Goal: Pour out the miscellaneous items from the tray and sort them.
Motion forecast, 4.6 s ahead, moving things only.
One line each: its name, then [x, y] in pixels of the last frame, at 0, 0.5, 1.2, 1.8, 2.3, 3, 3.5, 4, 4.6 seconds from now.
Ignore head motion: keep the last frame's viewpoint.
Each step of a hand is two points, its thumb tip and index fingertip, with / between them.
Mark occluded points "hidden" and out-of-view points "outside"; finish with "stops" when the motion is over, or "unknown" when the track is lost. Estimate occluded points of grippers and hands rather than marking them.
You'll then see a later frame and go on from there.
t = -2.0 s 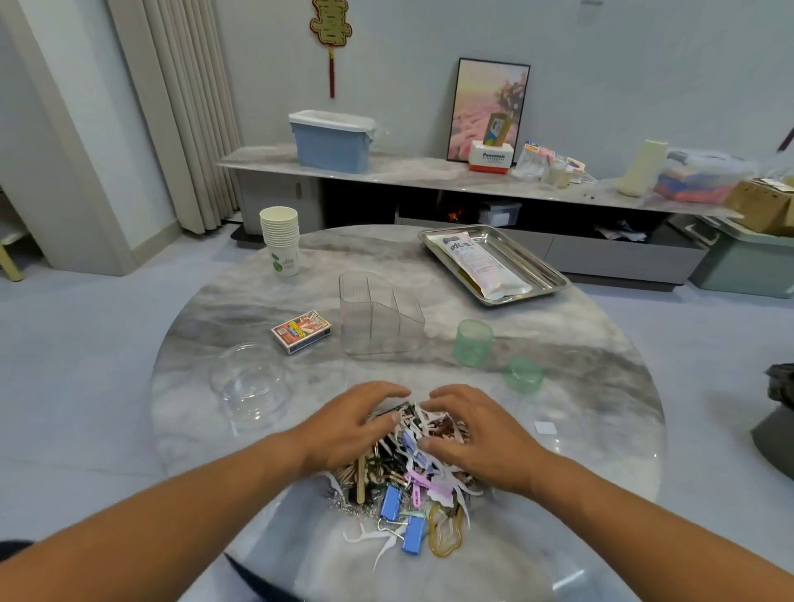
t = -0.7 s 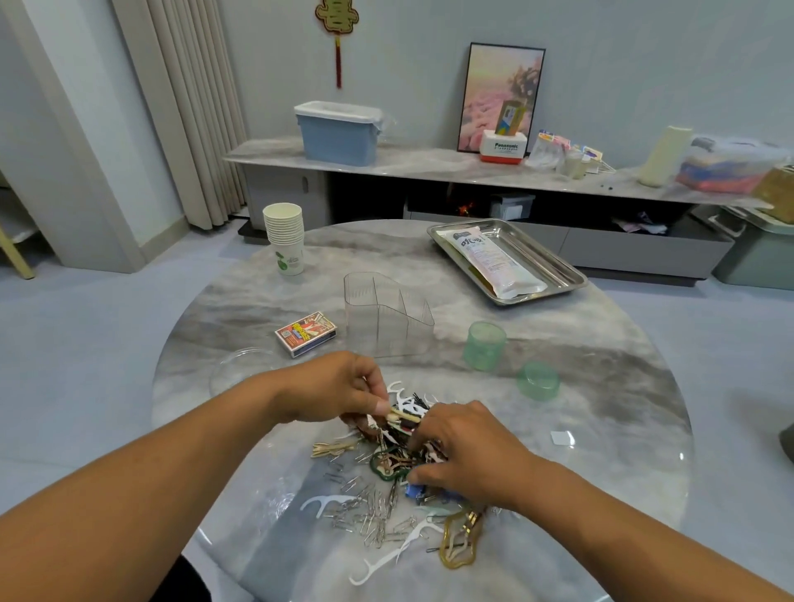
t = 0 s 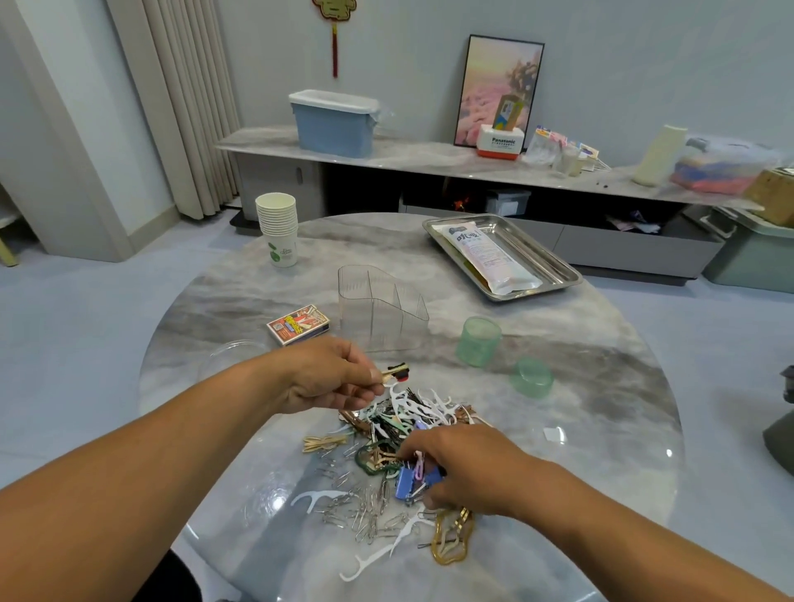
blue binder clip: [429, 472] [433, 441] [441, 346] [411, 309] [394, 327] stops
blue binder clip: [406, 483] [406, 483] [406, 483] [406, 483] [406, 483] [393, 447] [439, 291] [434, 331] [434, 331]
gold and black hair clip: [395, 371] [381, 373] [385, 298] [382, 316] [367, 341] stops
glossy dark brown hair clip: [355, 422] [355, 422] [355, 422] [355, 422] [355, 422] [355, 422] [355, 422] [358, 424] [381, 310]
left hand: [377, 381]/[375, 380] [371, 365]/[370, 367] [388, 279]/[387, 286] [387, 295]/[388, 308] [393, 320]/[388, 312] [372, 334]/[383, 308] [356, 328]/[364, 304] [342, 431]/[358, 410] [375, 309]/[384, 301]
right hand: [424, 498]/[398, 452] [425, 452]/[415, 433] [431, 357]/[427, 341] [419, 312]/[412, 304] [408, 396]/[407, 383] [406, 461]/[390, 443] [439, 300]/[442, 292] [407, 335]/[410, 340] [393, 461]/[400, 438]

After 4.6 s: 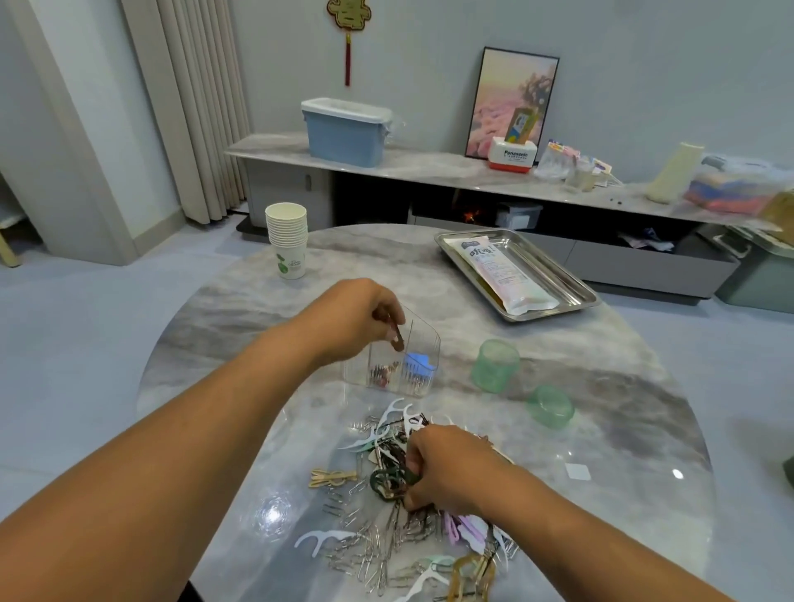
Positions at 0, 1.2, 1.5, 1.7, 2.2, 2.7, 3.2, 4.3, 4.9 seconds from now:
clear divided organizer: [397, 350] [409, 347] [423, 344] stops
left hand: [390, 333]/[400, 325] [393, 349]/[377, 339] [402, 349]/[385, 311] [390, 419]/[376, 392] [378, 456]/[399, 447] [377, 471]/[388, 453] [393, 435]/[390, 418] [377, 428]/[386, 418] [345, 442]/[354, 424]
right hand: [407, 500]/[414, 474] [445, 327]/[436, 319] [400, 480]/[408, 419] [433, 514]/[452, 458] [449, 485]/[466, 492] [476, 416]/[468, 420] [457, 328]/[460, 307] [422, 427]/[426, 425] [382, 455]/[368, 441]

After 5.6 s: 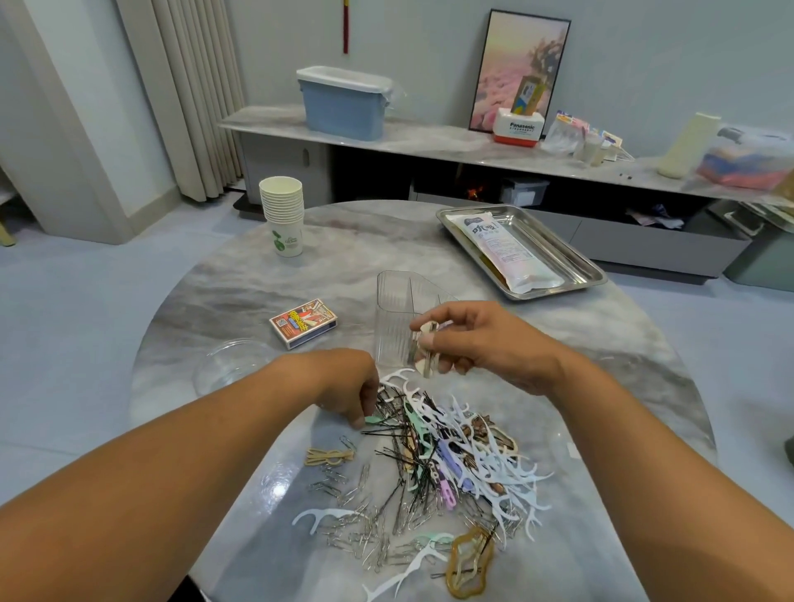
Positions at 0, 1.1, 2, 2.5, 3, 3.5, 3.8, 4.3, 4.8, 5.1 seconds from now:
pink hair clip: [447, 492] hidden [453, 412] [459, 401] [451, 356] hidden hidden hidden hidden hidden
periwinkle hair clip: [452, 463] [440, 457] [464, 393] [478, 366] [462, 344] hidden hidden hidden hidden hidden
wavy tan hair clip: hidden hidden hidden [401, 459] [401, 459] [401, 459] [401, 459] [392, 452] [384, 446] [415, 466]
left hand: [362, 427]/[367, 414] [417, 459]/[427, 411] [452, 426]/[436, 422] [432, 404]/[424, 406] [438, 372]/[435, 385] [418, 356]/[420, 368] [406, 357]/[406, 375] [395, 454]/[403, 407] [351, 431]/[361, 411] [387, 443]/[392, 413]
right hand: [423, 341]/[413, 328] [447, 487]/[454, 449] [461, 420]/[467, 418] [470, 383]/[467, 396] [461, 361]/[462, 370] [428, 282]/[443, 328] [452, 324]/[456, 340] [449, 434]/[450, 418] [373, 459]/[382, 432] [413, 428]/[413, 422]

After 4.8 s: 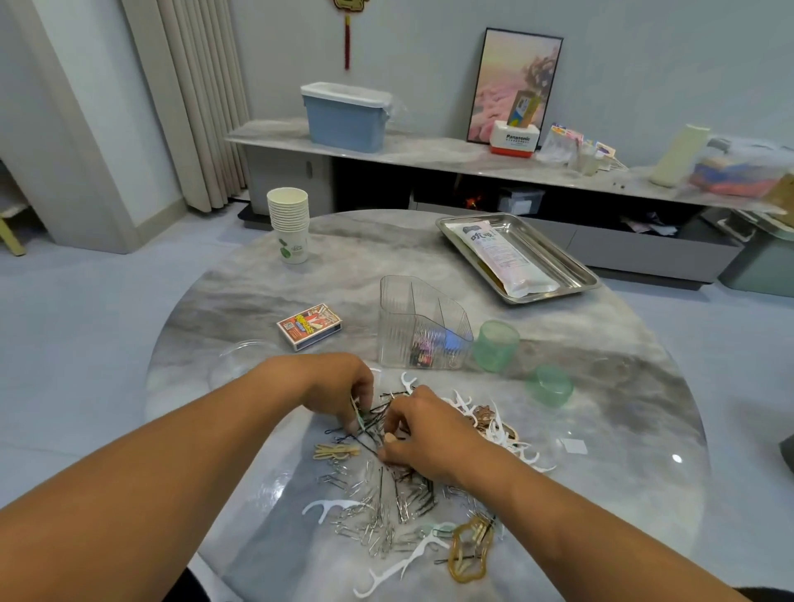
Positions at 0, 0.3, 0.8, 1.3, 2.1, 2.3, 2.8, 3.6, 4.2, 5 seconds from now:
wavy tan hair clip: [388, 441] [418, 459] [413, 458] [405, 456] [467, 300] [440, 305] hidden hidden hidden hidden
brown openwork hair clip: [485, 418] [485, 418] [485, 418] [485, 418] [485, 418] [485, 418] [485, 418] [485, 418] [477, 383] [491, 362]
bunch of floss picks and pins: [422, 484] [422, 484] [422, 484] [422, 484] [422, 484] [422, 484] [499, 458] [463, 453] stops
left hand: [357, 428]/[366, 409] [391, 437]/[396, 410] [404, 443]/[413, 429] [392, 451]/[403, 432] [374, 382]/[372, 365] [388, 391]/[378, 365] [487, 442]/[489, 395] [430, 442]/[442, 420] [452, 411]/[453, 387] [450, 378]/[448, 382]
right hand: [378, 453]/[386, 428] [415, 424]/[415, 418] [433, 469]/[419, 442] [462, 426]/[447, 429] [477, 293]/[464, 299] [447, 303]/[444, 297] [502, 443]/[489, 392] [549, 413]/[523, 414] [489, 416]/[493, 405] [499, 415]/[486, 387]

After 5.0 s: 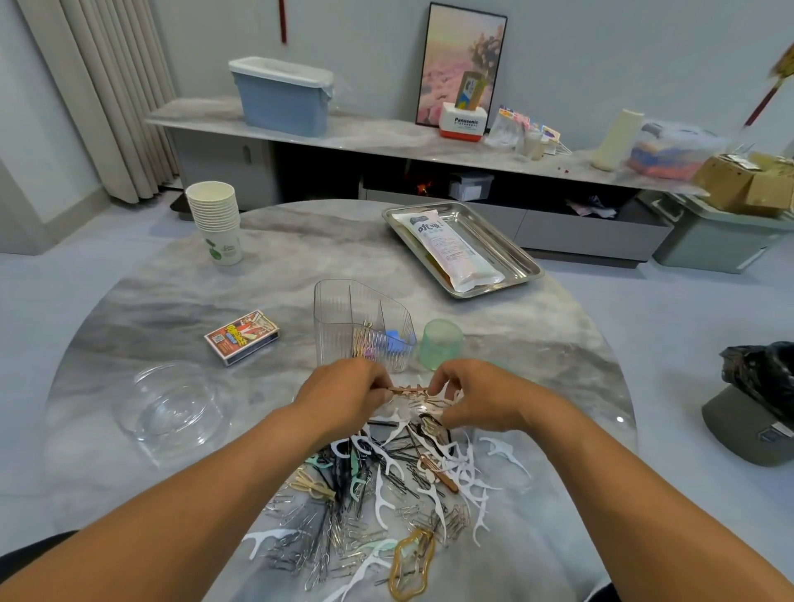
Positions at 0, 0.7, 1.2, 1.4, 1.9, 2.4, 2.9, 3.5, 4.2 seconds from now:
brown openwork hair clip: [411, 392] [409, 392] [404, 310] hidden hidden hidden hidden hidden hidden
black cloud-shaped hair clip: [433, 431] [433, 431] [433, 431] [433, 431] [428, 426] [437, 430] [443, 398] [441, 393] [434, 364]
slim copper hair clip: [438, 473] [438, 473] [438, 473] [438, 473] [438, 473] [438, 473] [438, 473] [428, 427] [419, 384]
left hand: [391, 387]/[390, 390] [393, 371]/[392, 392] [371, 381]/[378, 372] [362, 382]/[375, 374] [397, 465]/[409, 420] [423, 472]/[425, 453] [469, 502]/[486, 455] [451, 487]/[454, 473] [411, 401]/[395, 374]
right hand: [441, 421]/[429, 393] [419, 384]/[423, 377] [412, 314]/[415, 302] [379, 311]/[384, 293] [432, 464]/[437, 418] [437, 438]/[441, 422] [440, 391]/[439, 393] [439, 380]/[444, 385] [433, 362]/[435, 359]

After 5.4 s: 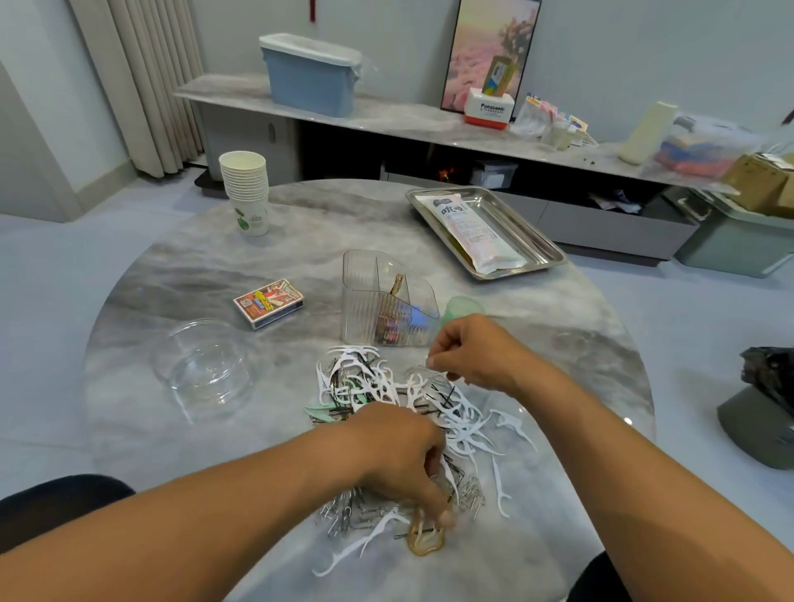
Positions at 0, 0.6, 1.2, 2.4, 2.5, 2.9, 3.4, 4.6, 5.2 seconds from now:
amber outline hair clip: [426, 532] [425, 439] [414, 288] hidden hidden hidden hidden hidden hidden
tan crisscross hair clip: [341, 447] [341, 447] [341, 447] [351, 428] [362, 408] [419, 284] hidden hidden hidden
left hand: [453, 526]/[424, 472] [429, 441]/[429, 426] [370, 348]/[362, 329] [334, 396]/[324, 382] [335, 377]/[325, 365] [392, 401]/[376, 350] [347, 406]/[359, 372] [353, 390]/[370, 351] [269, 369]/[249, 291]
right hand: [430, 362]/[435, 362] [431, 356]/[437, 358] [431, 284]/[434, 280] [369, 438]/[374, 434] [386, 419]/[388, 412] [434, 291]/[438, 292] [414, 289]/[412, 284] [427, 379]/[430, 376] [422, 383]/[423, 380]

